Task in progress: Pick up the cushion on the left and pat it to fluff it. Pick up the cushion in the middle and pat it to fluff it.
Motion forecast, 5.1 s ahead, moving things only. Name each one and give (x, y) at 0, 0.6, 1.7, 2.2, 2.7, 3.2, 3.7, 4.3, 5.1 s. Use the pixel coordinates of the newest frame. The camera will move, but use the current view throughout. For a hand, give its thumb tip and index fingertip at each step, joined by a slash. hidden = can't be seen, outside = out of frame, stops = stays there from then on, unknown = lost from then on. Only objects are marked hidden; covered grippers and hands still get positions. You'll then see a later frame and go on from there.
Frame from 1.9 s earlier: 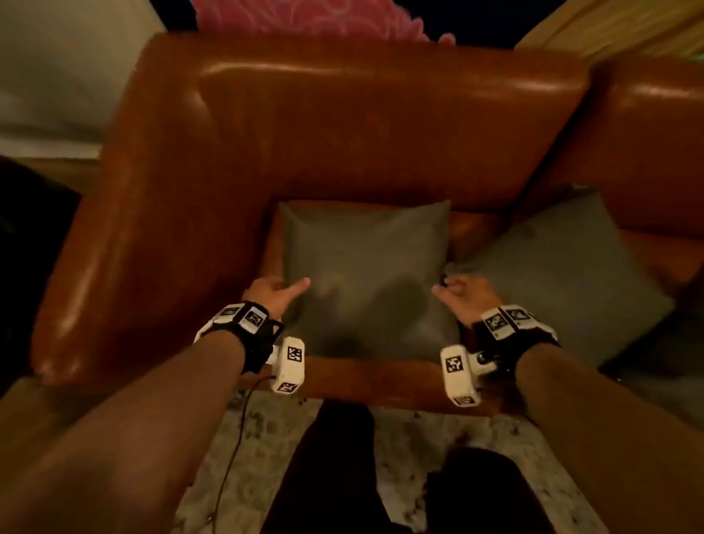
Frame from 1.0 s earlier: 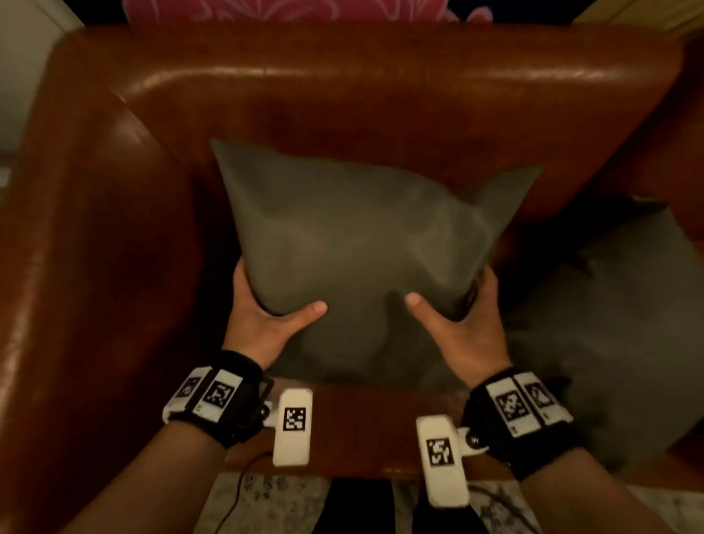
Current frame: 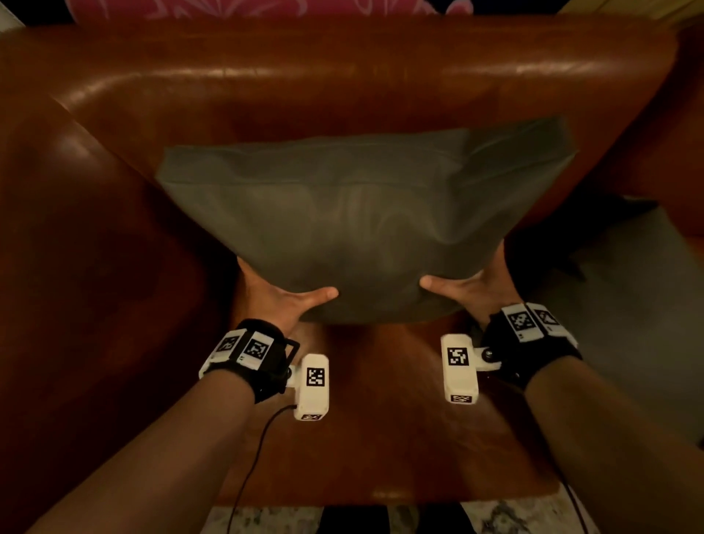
grey square cushion: (368, 220) (377, 231) (372, 216) (351, 230) stops
grey square cushion: (621, 308) (621, 308) (621, 308) (621, 308) (585, 338) (592, 330) (645, 226) (629, 228) (619, 221)
left hand: (341, 291)/(262, 235) (343, 295)/(259, 238) (338, 277)/(265, 223) (383, 304)/(348, 312) (623, 379)/(563, 391) (683, 349)/(536, 346) (673, 290)/(564, 235) (665, 291)/(577, 237) (659, 266)/(542, 218)
right hand: (421, 284)/(477, 221) (423, 283)/(490, 220) (409, 267)/(486, 206) (589, 323)/(593, 298) outside (700, 329)/(683, 242) outside outside outside

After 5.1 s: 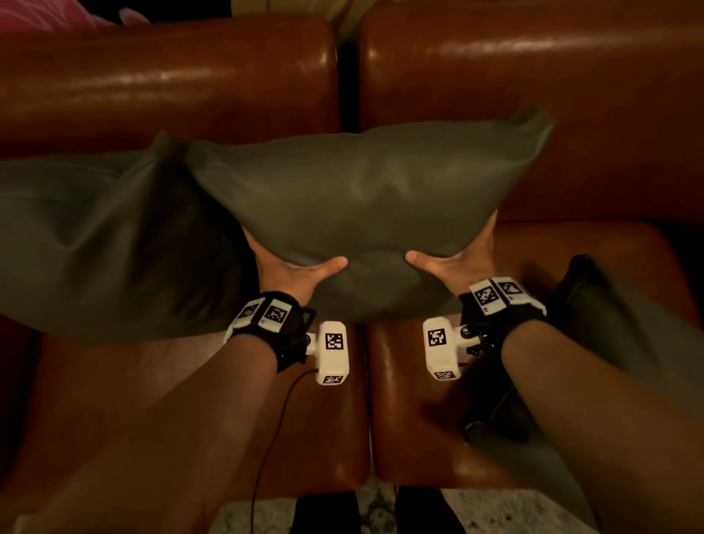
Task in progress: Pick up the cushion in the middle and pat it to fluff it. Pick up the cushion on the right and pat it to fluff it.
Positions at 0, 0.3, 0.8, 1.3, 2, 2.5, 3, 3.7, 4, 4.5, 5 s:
grey square cushion: (372, 215) (372, 216) (361, 229) stops
grey square cushion: (616, 369) (616, 369) (616, 369) (630, 417) (653, 221) (591, 209) (606, 212) (595, 197) (585, 201) (595, 213) (622, 211)
left hand: (347, 261)/(250, 219) (353, 275)/(336, 296) (572, 344)/(548, 341) outside/(596, 324) (664, 298)/(566, 224) (619, 273)/(519, 212) (662, 282)/(548, 224) (651, 260)/(565, 191) (652, 262)/(559, 193) (646, 270)/(577, 223) (673, 270)/(594, 211)
right hand: (405, 254)/(489, 199) (434, 288)/(484, 250) outside outside outside outside outside outside (694, 250)/outside outside outside

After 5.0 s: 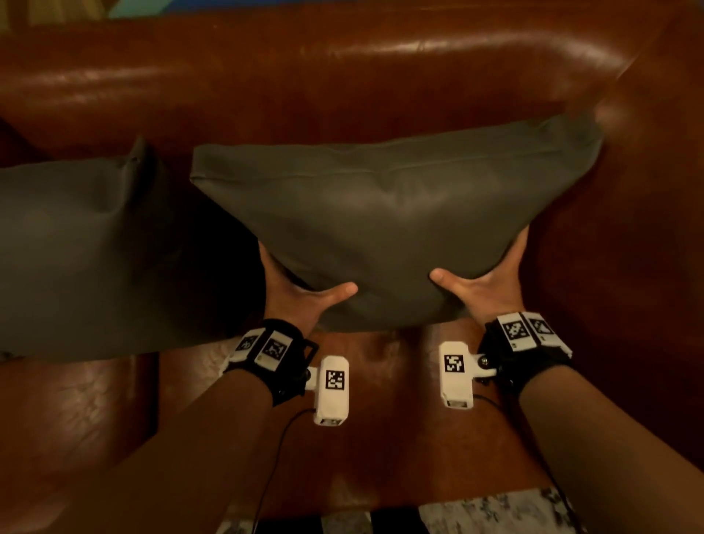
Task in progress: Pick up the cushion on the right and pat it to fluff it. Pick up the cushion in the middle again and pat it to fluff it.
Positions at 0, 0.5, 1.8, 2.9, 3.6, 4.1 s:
grey square cushion: (110, 259) (110, 259) (110, 259) (110, 259) (127, 237) (143, 249)
grey square cushion: (396, 222) (408, 226) (397, 224) (418, 232) stops
left hand: (351, 290)/(279, 232) (364, 293)/(337, 261) (363, 269)/(318, 245) (120, 378)/(113, 365) (6, 302)/outside outside
right hand: (429, 269)/(518, 213) (440, 279)/(490, 236) (444, 263)/(484, 217) (226, 372)/(254, 348) (88, 295)/(189, 235) (76, 301)/(166, 255)

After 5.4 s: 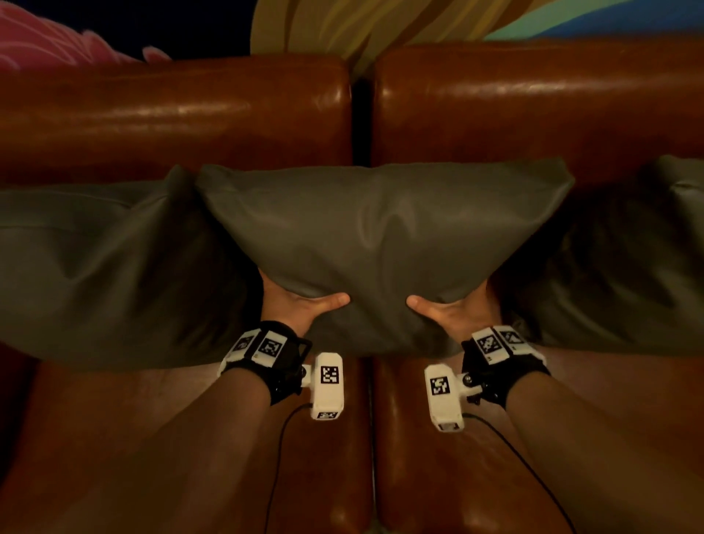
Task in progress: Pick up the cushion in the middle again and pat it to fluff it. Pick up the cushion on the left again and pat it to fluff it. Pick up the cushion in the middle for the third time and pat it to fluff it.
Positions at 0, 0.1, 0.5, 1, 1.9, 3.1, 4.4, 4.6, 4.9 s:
grey square cushion: (116, 273) (116, 273) (116, 273) (116, 273) (77, 262) (93, 263) (103, 244) (93, 255) (88, 269)
left hand: (351, 298)/(282, 255) (353, 303)/(286, 259) (330, 316)/(273, 281) (94, 381)/(70, 374) outside outside outside outside (138, 375)/(146, 380)
right hand: (412, 301)/(467, 260) (408, 304)/(461, 265) (417, 326)/(476, 282) (205, 388)/(254, 337) (69, 321)/(144, 259) (65, 327)/(130, 270) (31, 300)/(128, 235) (50, 332)/(136, 252) (159, 377)/(249, 309)

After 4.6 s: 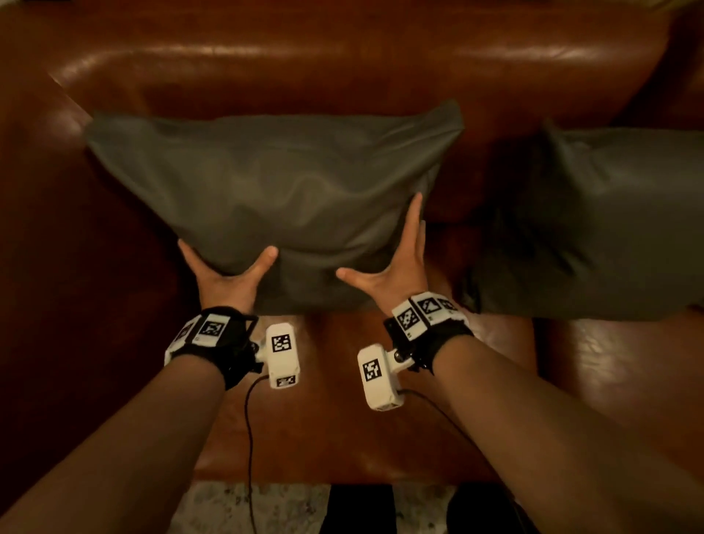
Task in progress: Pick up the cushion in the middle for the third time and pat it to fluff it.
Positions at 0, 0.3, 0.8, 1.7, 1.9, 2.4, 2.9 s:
grey square cushion: (288, 204) (279, 218) stops
grey square cushion: (600, 224) (600, 224) (600, 224) (575, 223) (582, 218) (575, 222) (571, 221)
left hand: (272, 253)/(181, 243) (426, 319)/(405, 326) (621, 276)/(527, 221) (600, 261)/(522, 208) (636, 250)/(527, 205) (607, 294)/(525, 252) (612, 286)/(533, 247)
right hand: (342, 273)/(422, 199) (457, 321)/(509, 263) outside (686, 261)/outside (695, 252)/outside (678, 292)/outside (671, 306)/(695, 267)

